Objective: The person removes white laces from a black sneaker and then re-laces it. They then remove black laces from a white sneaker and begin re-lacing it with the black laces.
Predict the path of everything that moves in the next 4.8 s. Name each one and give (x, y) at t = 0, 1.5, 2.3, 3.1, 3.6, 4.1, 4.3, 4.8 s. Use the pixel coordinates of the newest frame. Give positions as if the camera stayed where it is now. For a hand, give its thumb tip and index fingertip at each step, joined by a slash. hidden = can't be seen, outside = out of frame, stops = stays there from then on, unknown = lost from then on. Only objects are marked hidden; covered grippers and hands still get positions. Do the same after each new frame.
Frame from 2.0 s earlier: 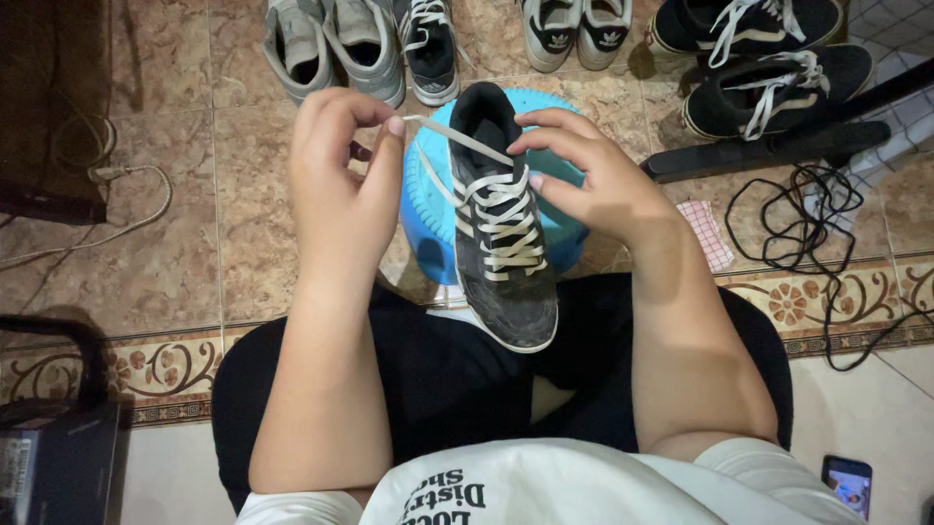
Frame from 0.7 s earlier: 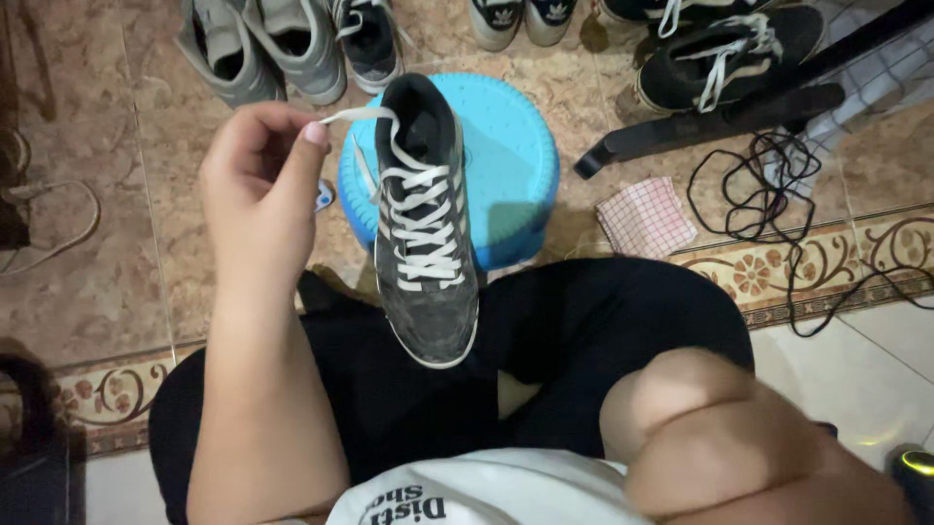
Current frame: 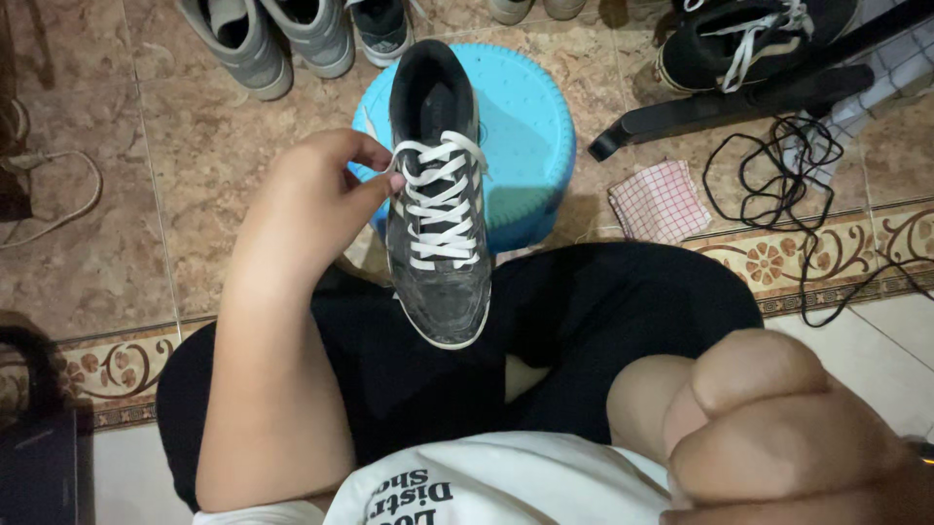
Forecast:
black sneaker with white stripes: (438, 197) (441, 200) (456, 195) (463, 193) (459, 195) (457, 193) (453, 192) (442, 194)
white shoelace: (436, 197) (391, 193) (447, 183) (455, 185) (449, 189) (459, 189) (457, 189) (446, 193)
left hand: (394, 183)/(377, 159) (286, 111)/(292, 110) (384, 175)/(398, 154) (404, 181)/(406, 172) (397, 145)/(400, 138) (415, 151)/(413, 151) (414, 147)/(406, 144) (409, 138)/(398, 126)
right hand: (659, 514)/(711, 517) (445, 180)/(448, 124) (476, 133)/(460, 116) (475, 113)/(471, 123) (469, 140)/(460, 126) (464, 141)/(457, 127) (462, 139)/(454, 125) (454, 146)/(443, 127)

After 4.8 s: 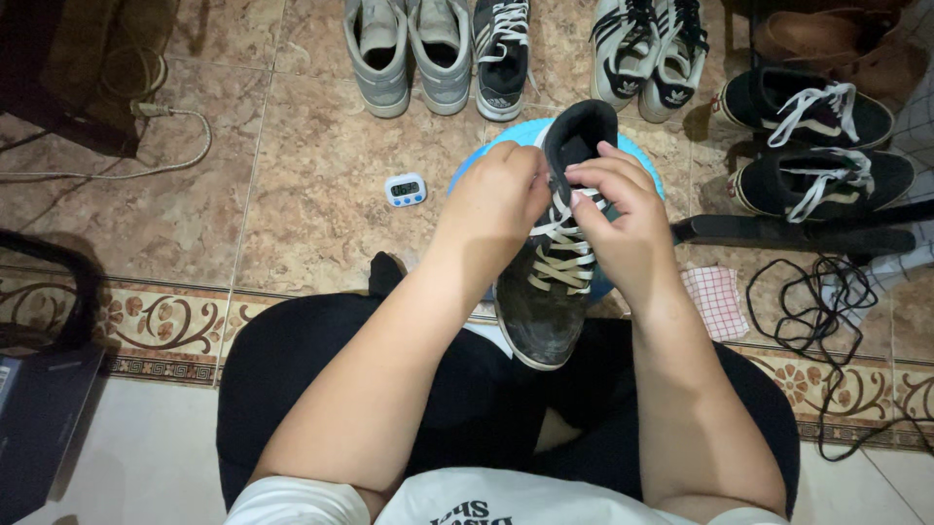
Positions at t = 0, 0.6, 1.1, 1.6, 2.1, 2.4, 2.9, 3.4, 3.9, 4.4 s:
black sneaker with white stripes: (558, 238) (558, 238) (557, 236) (539, 244) (547, 248) (543, 248) (549, 252) (535, 178) (637, 26) (567, 56)
white shoelace: (562, 238) (561, 238) (559, 236) (537, 243) (547, 247) (543, 248) (554, 252) (531, 155) outside (573, 39)
left hand: (545, 182)/(540, 169) (541, 187)/(539, 179) (538, 186)/(536, 178) (531, 183)/(529, 177) (553, 187)/(541, 186) (554, 195)/(542, 189) (471, 134)/(465, 122) (505, 322)/(527, 305) (459, 363)/(506, 341) (238, 96)/(188, 23)
right hand: (575, 200)/(571, 181) (575, 203)/(573, 184) (571, 202)/(569, 181) (571, 212)/(562, 194) (613, 189)/(613, 162) (610, 198)/(596, 180) (664, 234)/(652, 192) (613, 252)/(624, 222) (646, 79)/(673, 64) (562, 104)/(585, 99)

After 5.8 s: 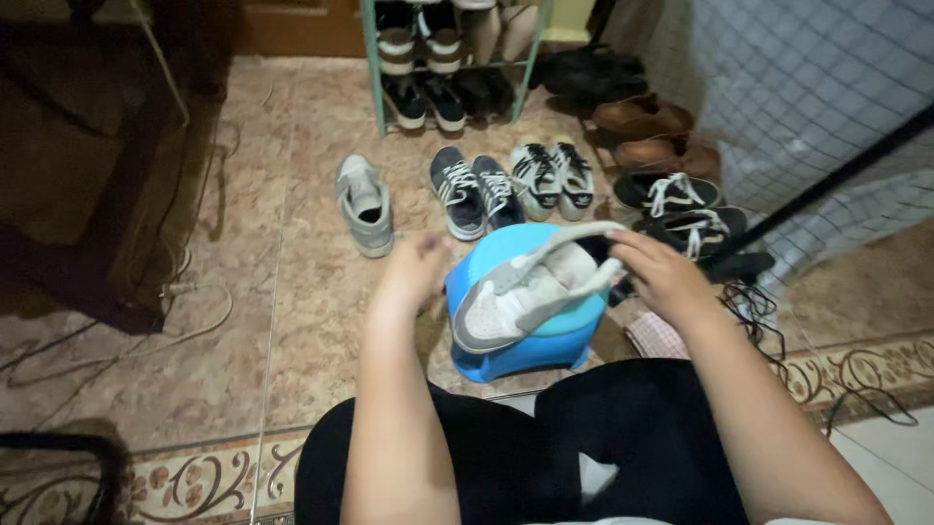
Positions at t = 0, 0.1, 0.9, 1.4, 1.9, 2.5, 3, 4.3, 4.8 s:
white and grey sneaker: (533, 287) (531, 287) (544, 293) (555, 294) (534, 276) stops
black shoelace: (846, 397) (846, 397) (846, 397) (846, 397) (846, 397) (866, 405) (885, 467) (455, 505) (493, 464)
left hand: (445, 243)/(442, 241) (480, 273)/(472, 267) (566, 404)/(541, 314) (588, 403)/(590, 353) outside outside/(572, 512) outside/(650, 501) outside unknown
right hand: (632, 268)/(613, 250) (619, 262)/(600, 241) (683, 370)/(689, 367) (679, 363)/(686, 369) (714, 364)/(720, 361) (791, 387)/(794, 385) outside (776, 409)/(774, 407) (853, 403)/(850, 431)

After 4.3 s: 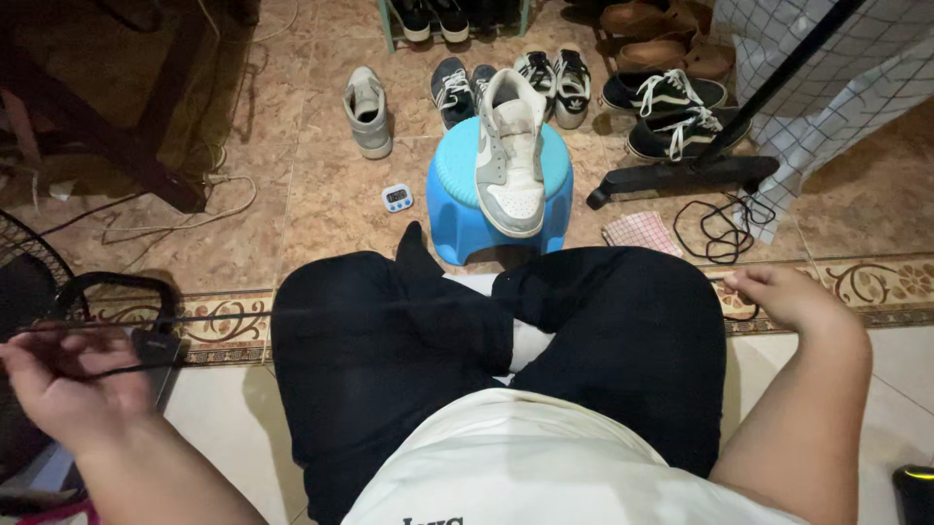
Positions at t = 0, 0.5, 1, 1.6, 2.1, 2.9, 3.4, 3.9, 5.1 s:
black shoelace: (394, 306) (469, 335) (496, 361) (498, 298) (495, 288) (490, 287) (484, 293) (481, 294) (508, 246)
right hand: (731, 285)/(735, 289) (810, 277)/(802, 304) outside/(910, 290) (587, 192)/(553, 126) (507, 238)/(506, 244) (494, 253)/(489, 246) (474, 297)/(467, 297) (486, 294)/(479, 296) (569, 184)/(575, 170)

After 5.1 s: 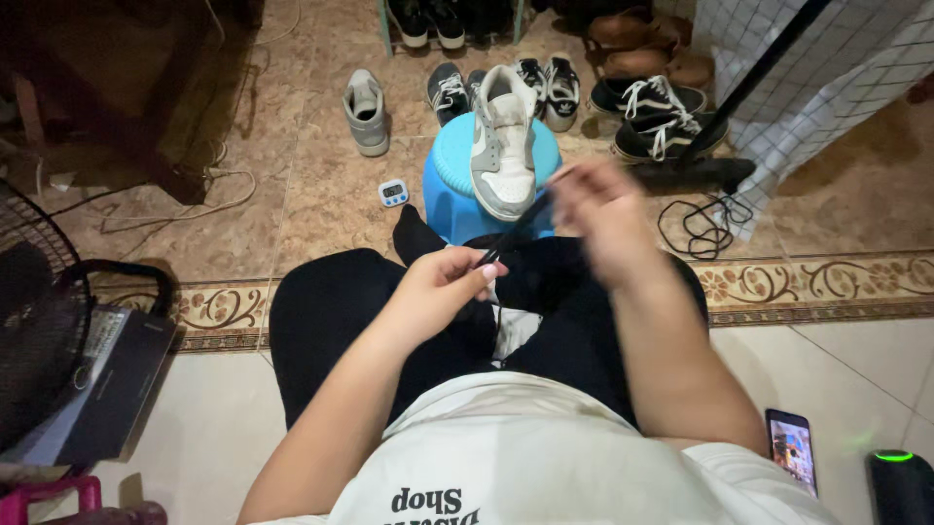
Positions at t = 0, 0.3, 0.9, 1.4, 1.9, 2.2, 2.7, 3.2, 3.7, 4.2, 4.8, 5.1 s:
white and grey sneaker: (504, 143) (504, 143) (504, 143) (504, 143) (504, 143) (504, 143) (504, 143) (504, 143) (504, 143) (504, 143) (506, 54) (502, 97)
black shoelace: (506, 241) (589, 215) (638, 186) (682, 160) (613, 83) (539, 105) (516, 126) (525, 165) (529, 178) stops
left hand: (489, 270)/(498, 266) (393, 304)/(410, 312) (419, 260)/(413, 257) (397, 286)/(391, 288) (430, 197)/(440, 182) (525, 95)/(526, 85) (505, 93)/(508, 94) (502, 122)/(497, 127) (510, 128)/(514, 126) (509, 129)/(515, 126) (511, 129)/(521, 122) (518, 127)/(519, 122)
right hand: (566, 183)/(573, 169) outside unknown

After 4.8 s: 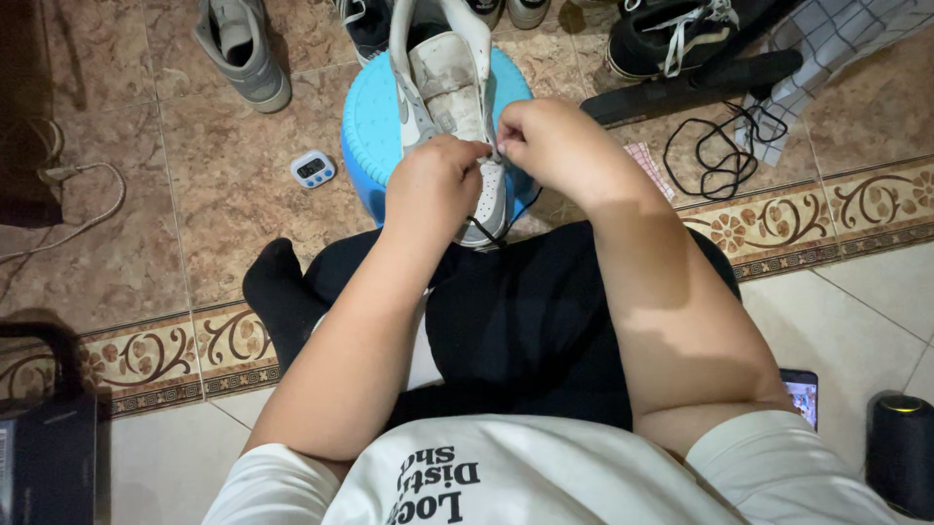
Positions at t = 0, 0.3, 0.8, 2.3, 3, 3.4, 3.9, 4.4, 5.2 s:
black shoelace: (502, 238) (504, 238) (505, 231) (422, 151) (422, 144) (426, 140) (444, 150) (438, 146) (435, 126)
left hand: (474, 166)/(488, 151) (484, 163)/(484, 151) (461, 144)/(456, 141) (409, 168)/(405, 163) (416, 165)/(411, 158) (419, 169)/(412, 161) (423, 162)/(412, 155) (418, 151)/(414, 150) (437, 141)/(429, 119)
right hand: (505, 149)/(507, 147) (510, 142)/(501, 134) (535, 135)/(484, 130) (446, 160)/(448, 155) (452, 159)/(442, 156) (445, 165)/(442, 155) (442, 170)/(441, 137) (444, 163)/(437, 142) (443, 117)/(438, 98)

